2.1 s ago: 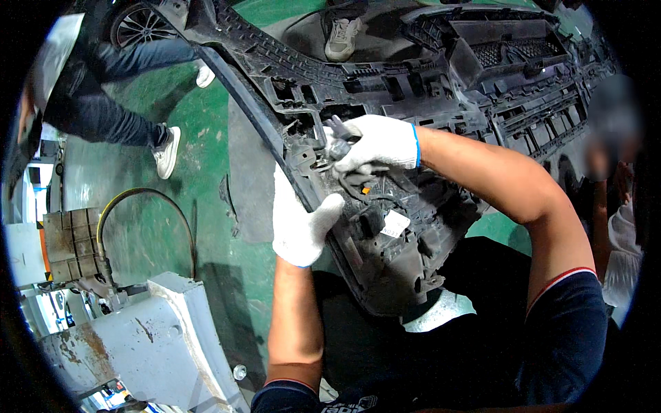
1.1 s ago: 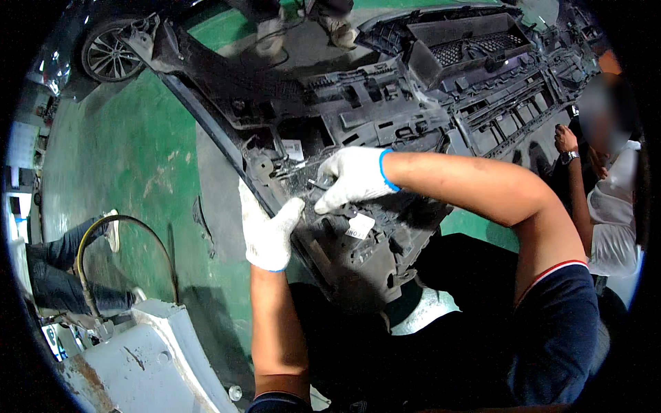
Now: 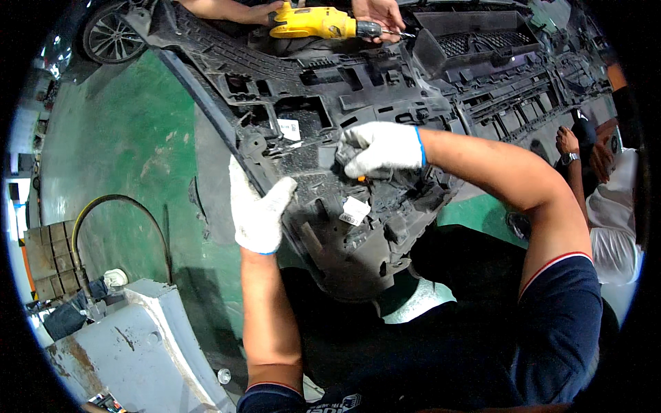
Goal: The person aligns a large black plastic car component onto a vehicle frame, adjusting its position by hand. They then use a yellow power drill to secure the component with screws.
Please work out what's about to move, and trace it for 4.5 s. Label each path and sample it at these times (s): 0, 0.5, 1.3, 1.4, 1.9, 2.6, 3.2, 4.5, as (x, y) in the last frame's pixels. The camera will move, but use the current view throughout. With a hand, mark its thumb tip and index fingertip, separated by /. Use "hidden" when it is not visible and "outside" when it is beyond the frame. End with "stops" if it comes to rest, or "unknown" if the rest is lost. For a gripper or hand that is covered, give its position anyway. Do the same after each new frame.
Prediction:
large black plastic car bumper: (393, 108) (406, 118) (406, 109) (407, 102) (413, 103) (411, 106) (407, 108) (405, 88)
small black wired connector: (346, 153) (370, 173) (334, 186) (336, 186) (338, 190) (339, 194) (329, 197) (332, 162)
left hand: (282, 182)/(246, 144) (282, 181)/(247, 144) (293, 178)/(254, 141) (292, 180)/(250, 145) (290, 180)/(250, 145) (291, 179)/(252, 144) (290, 179)/(254, 144) (282, 201)/(255, 157)
right hand: (353, 180)/(345, 168) (381, 188)/(368, 174) (335, 213)/(331, 179) (339, 215)/(332, 187) (345, 215)/(331, 189) (344, 221)/(329, 190) (324, 223)/(326, 185) (339, 174)/(335, 146)

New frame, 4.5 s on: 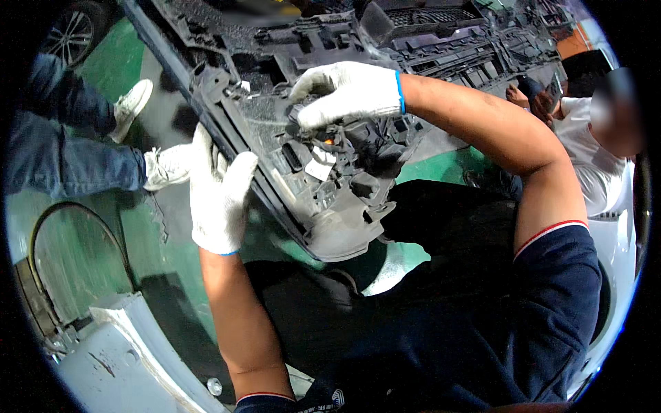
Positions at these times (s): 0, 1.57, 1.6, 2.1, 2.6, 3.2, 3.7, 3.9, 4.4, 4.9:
large black plastic car bumper: (356, 57) (371, 76) stops
yellow power drill: hidden outside outside hidden (79, 257) (291, 313) (370, 307) (383, 303) (452, 268) (399, 293)
left hand: (248, 155)/(216, 116) outside outside unknown
right hand: (305, 124)/(297, 102) (414, 188)/(414, 189) (415, 190)/(415, 191) (439, 200)/(437, 200) (440, 197)/(436, 198) (370, 261)/(346, 236) (420, 305)/(400, 285) (429, 302)/(425, 280) (472, 332)/(463, 302) (418, 347)/(407, 328)

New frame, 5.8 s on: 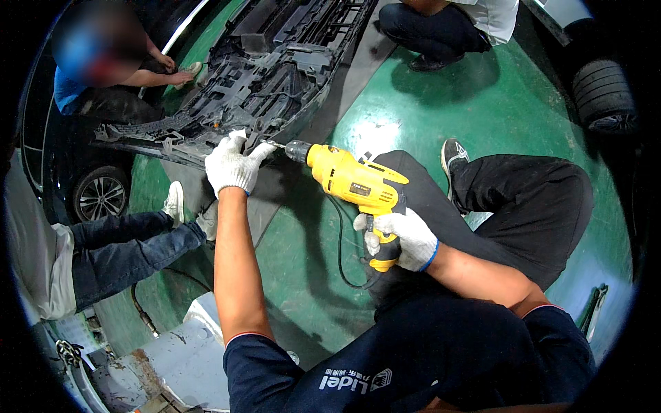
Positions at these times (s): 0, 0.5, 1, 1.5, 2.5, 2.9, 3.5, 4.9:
right hand: (380, 222)/(363, 207) (374, 225)/(363, 211) (374, 229)/(359, 201) (372, 228)/(357, 200) (368, 229)/(355, 206) (366, 230)/(354, 208) (364, 233)/(353, 211) (363, 234)/(351, 213)

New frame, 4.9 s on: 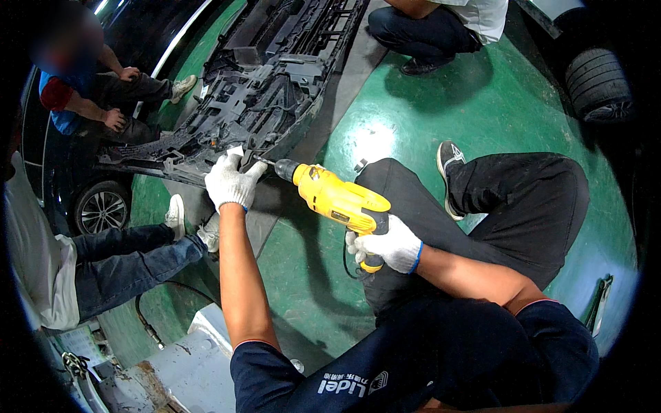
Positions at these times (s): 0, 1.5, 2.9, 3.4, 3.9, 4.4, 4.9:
yellow power drill: (341, 200) (344, 196) (362, 193) (349, 218) (358, 190) (349, 192) (345, 195)
left hand: (263, 164)/(241, 161) (263, 164)/(242, 162) (257, 171)/(242, 145) (198, 208)/(204, 209) (237, 227)/(226, 216) (264, 171)/(246, 162) (268, 170)/(251, 163)
right hand: (358, 245)/(346, 224) (364, 236)/(350, 217) (390, 236)/(367, 222) (395, 255)/(366, 242) (386, 231)/(368, 218) (373, 233)/(356, 220) (368, 236)/(353, 222)

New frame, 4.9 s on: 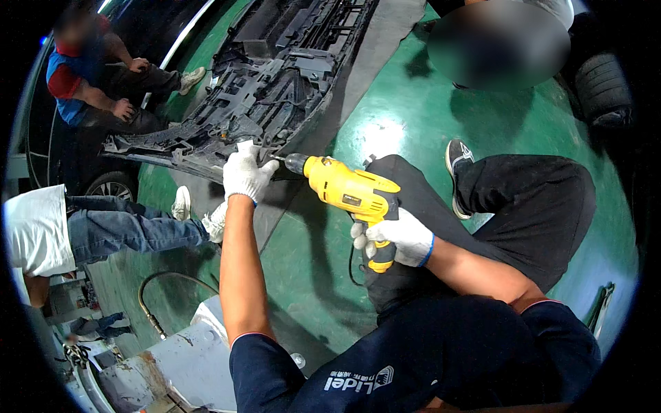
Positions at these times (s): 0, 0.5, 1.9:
yellow power drill: (351, 191) (353, 195) (331, 297)
left hand: (276, 164)/(260, 156) (279, 164)/(265, 157) (326, 290)/(314, 292)
right hand: (371, 232)/(358, 217) (371, 238)/(365, 218) (402, 141)/(401, 134)

